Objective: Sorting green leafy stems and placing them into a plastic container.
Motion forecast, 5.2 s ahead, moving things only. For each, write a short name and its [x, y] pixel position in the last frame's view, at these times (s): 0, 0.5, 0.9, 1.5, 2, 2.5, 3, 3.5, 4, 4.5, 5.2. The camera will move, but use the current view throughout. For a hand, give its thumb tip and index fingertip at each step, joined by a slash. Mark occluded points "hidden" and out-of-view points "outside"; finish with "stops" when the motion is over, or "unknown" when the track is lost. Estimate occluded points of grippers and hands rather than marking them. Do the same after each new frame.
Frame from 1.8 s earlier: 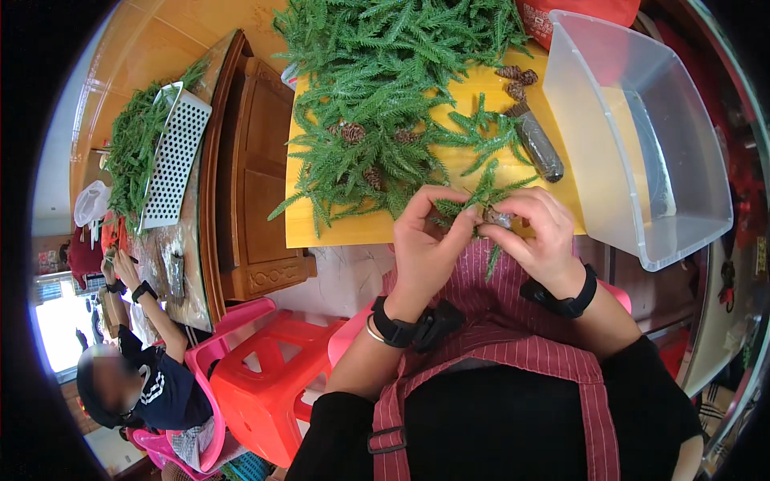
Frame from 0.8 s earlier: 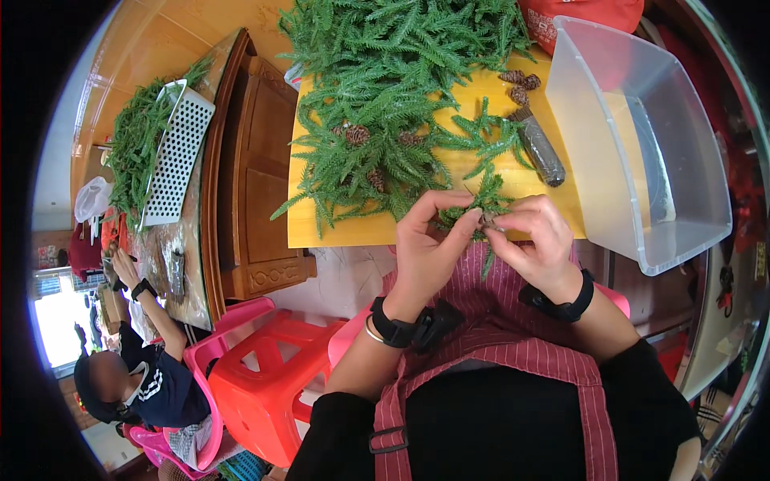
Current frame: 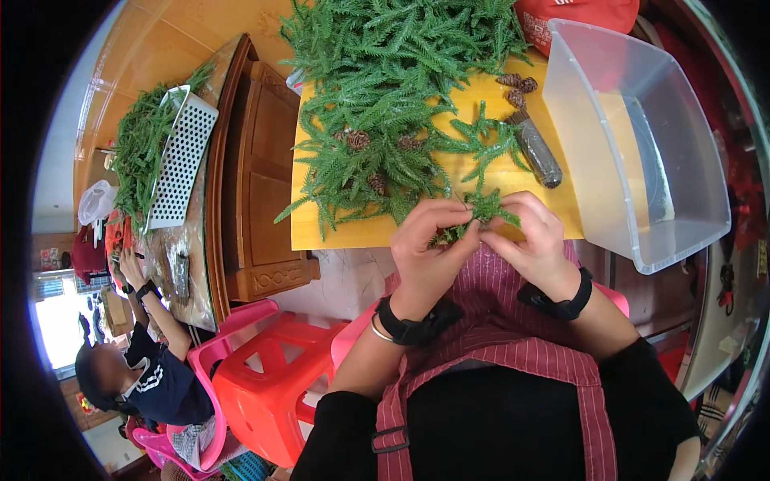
green pine sprig with pinecone: [480, 219] [482, 209] [490, 204] [488, 211] [486, 216] [488, 214] [484, 229] [477, 205] [473, 190] [471, 199] [481, 193]
left hand: [470, 224]/[466, 216] [473, 208]/[467, 199] [480, 209]/[477, 197] [478, 214]/[476, 203] [476, 222]/[478, 209] [479, 220]/[479, 207] [478, 234]/[476, 221] [484, 220]/[479, 193] [472, 198]/[468, 177] [470, 208]/[462, 184] [484, 202]/[480, 169]
right hand: [483, 237]/[498, 215] [509, 212]/[507, 191] [506, 202]/[510, 187] [506, 202]/[500, 193] [508, 218]/[507, 201] [505, 208]/[508, 197] [504, 220]/[506, 213] [511, 192]/[512, 184] [503, 175]/[501, 170] [498, 184]/[501, 176] [507, 171]/[512, 165]

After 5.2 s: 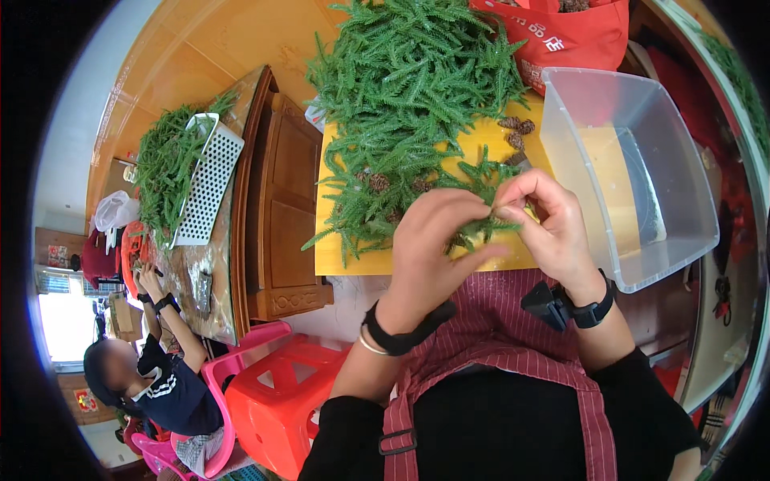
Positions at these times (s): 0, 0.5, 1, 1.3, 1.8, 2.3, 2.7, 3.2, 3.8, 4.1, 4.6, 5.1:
green pine sprig with pinecone: [481, 228] [471, 252] [474, 253] [475, 246] [461, 261] [463, 266] [471, 255] [475, 258] [486, 254] [469, 259] stops
left hand: [484, 236]/[479, 210] [458, 205]/[466, 168] [476, 278]/[472, 239] [483, 267]/[465, 237] [443, 205]/[467, 213] [464, 249]/[485, 256] [480, 276]/[476, 233] [498, 282]/[480, 225] [480, 270]/[481, 243] [457, 246]/[464, 211] [464, 280]/[459, 243] [469, 279]/[455, 247]
right hand: [503, 210]/[506, 205] [498, 240]/[505, 239] [499, 251]/[505, 251] [499, 239]/[506, 236] [498, 256]/[497, 258] [501, 254]/[501, 254] [504, 243]/[508, 241] [502, 244]/[505, 240] [503, 235]/[509, 230] [501, 261]/[504, 261] [499, 266]/[503, 269] [503, 265]/[504, 268]

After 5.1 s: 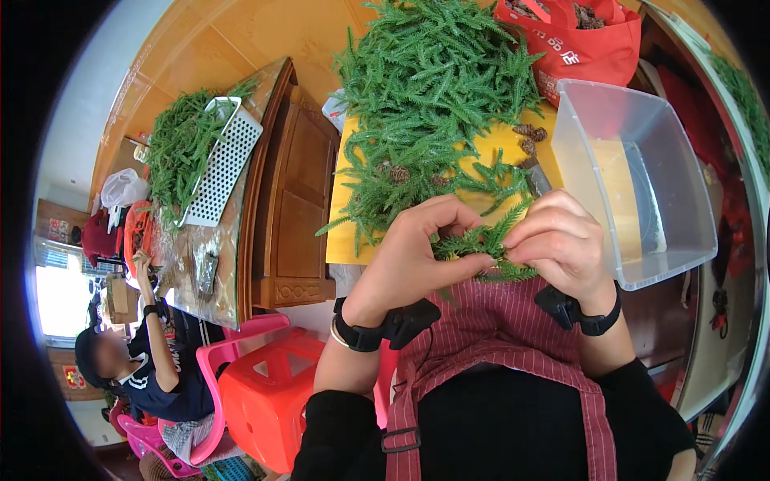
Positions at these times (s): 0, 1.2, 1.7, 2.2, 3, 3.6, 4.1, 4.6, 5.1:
green pine sprig with pinecone: [485, 248] [481, 256] [485, 237] [493, 242] [480, 272] [475, 237] [476, 244] [474, 260] [473, 240]
left hand: [484, 266]/[473, 234] [492, 277]/[497, 235] [496, 260]/[485, 186] [497, 262]/[482, 237] [488, 282]/[507, 239] [490, 251]/[481, 218] [484, 257]/[478, 219] [475, 277]/[481, 243] [485, 257]/[482, 218]
right hand: [517, 253]/[519, 255] [512, 252]/[514, 248] [518, 242]/[523, 236] [519, 228]/[525, 222] [509, 270]/[508, 269] [512, 237]/[514, 235] [518, 235]/[521, 231] [503, 260]/[505, 256] [506, 236]/[506, 234]

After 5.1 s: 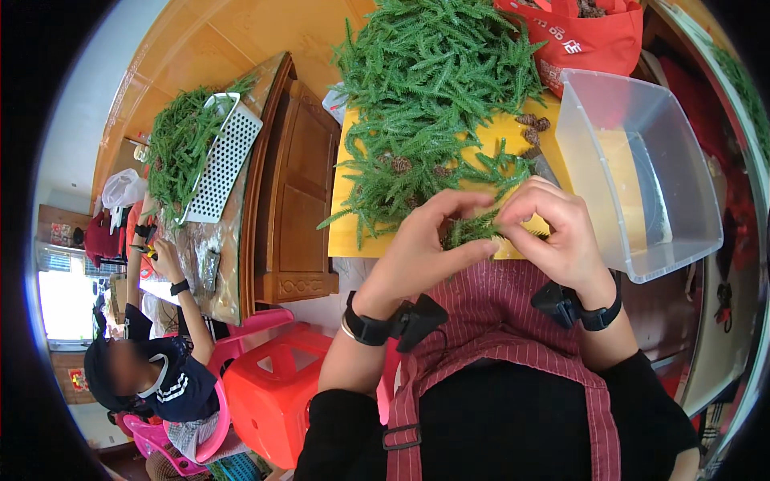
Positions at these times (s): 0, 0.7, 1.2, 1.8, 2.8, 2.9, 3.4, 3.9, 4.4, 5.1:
green pine sprig with pinecone: [476, 230] [482, 278] [483, 273] [488, 230] [479, 256] [486, 265] [488, 232] [500, 228] [518, 265] [500, 223]
left hand: [489, 248]/[485, 208] [478, 242]/[491, 220] [495, 280]/[485, 259] [498, 240]/[475, 229] [475, 232]/[483, 203] [487, 243]/[499, 219] [500, 246]/[493, 217] [479, 224]/[482, 179] [509, 250]/[528, 229] [510, 242]/[495, 225]
right hand: [510, 225]/[511, 224] [509, 259]/[507, 260] [515, 257]/[514, 258] [517, 228]/[510, 203] [508, 250]/[504, 229] [506, 257]/[503, 239] [511, 225]/[517, 199] [525, 207]/[531, 187] [524, 237]/[532, 214] [522, 216]/[527, 187]

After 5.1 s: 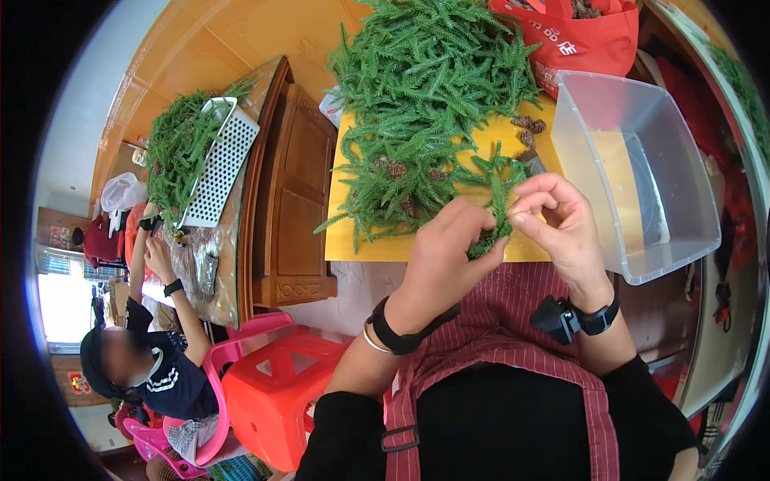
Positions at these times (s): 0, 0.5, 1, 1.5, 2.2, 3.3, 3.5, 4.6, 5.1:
green pine sprig with pinecone: [493, 226] [492, 236] [493, 238] [486, 228] [481, 222] [491, 229] [489, 229] [503, 240] [494, 242]
left hand: [503, 245]/[488, 228] [492, 240]/[479, 216] [488, 236]/[481, 217] [491, 239]/[476, 224] [485, 225]/[473, 213] [473, 217]/[475, 208] [488, 236]/[480, 211] [480, 247]/[491, 248] [482, 240]/[480, 229]
right hand: [515, 219]/[519, 190] [511, 235]/[513, 205] [523, 217]/[514, 203] [508, 221]/[508, 220] [510, 211]/[502, 200] [506, 227]/[504, 207] [508, 232]/[506, 212] [513, 246]/[517, 235] [512, 245]/[509, 222]

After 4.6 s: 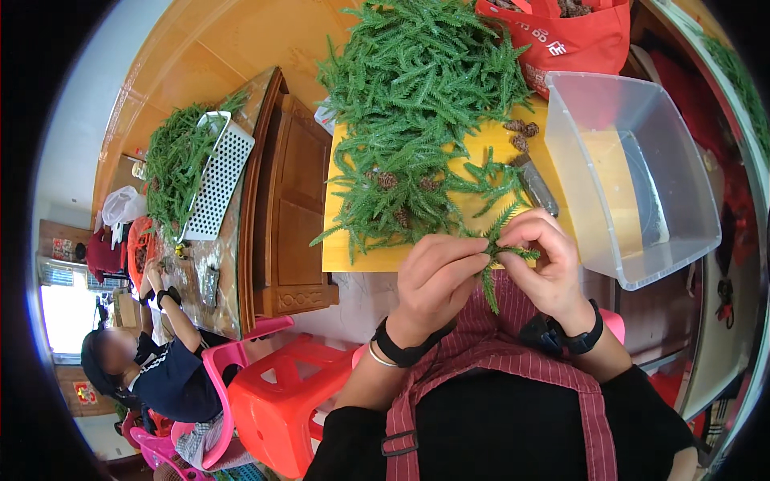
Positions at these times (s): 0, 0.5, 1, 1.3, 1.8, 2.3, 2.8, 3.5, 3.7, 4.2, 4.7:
left hand: [471, 257]/[480, 259] [473, 249]/[471, 239] [467, 243]/[460, 225] [464, 235]/[461, 217] [463, 235]/[455, 215] [464, 234]/[456, 216] [465, 238]/[458, 220] [476, 247]/[467, 222] [479, 247]/[468, 221] [478, 246]/[470, 225] [473, 244]/[465, 224]
right hand: [505, 256]/[508, 244] [504, 254]/[500, 231] [501, 273]/[489, 240] [495, 268]/[489, 241] [501, 253]/[492, 238] [500, 251]/[498, 235] [504, 242]/[501, 227] [508, 239]/[504, 198] [503, 246]/[492, 216] [506, 246]/[506, 233] [507, 247]/[508, 232]

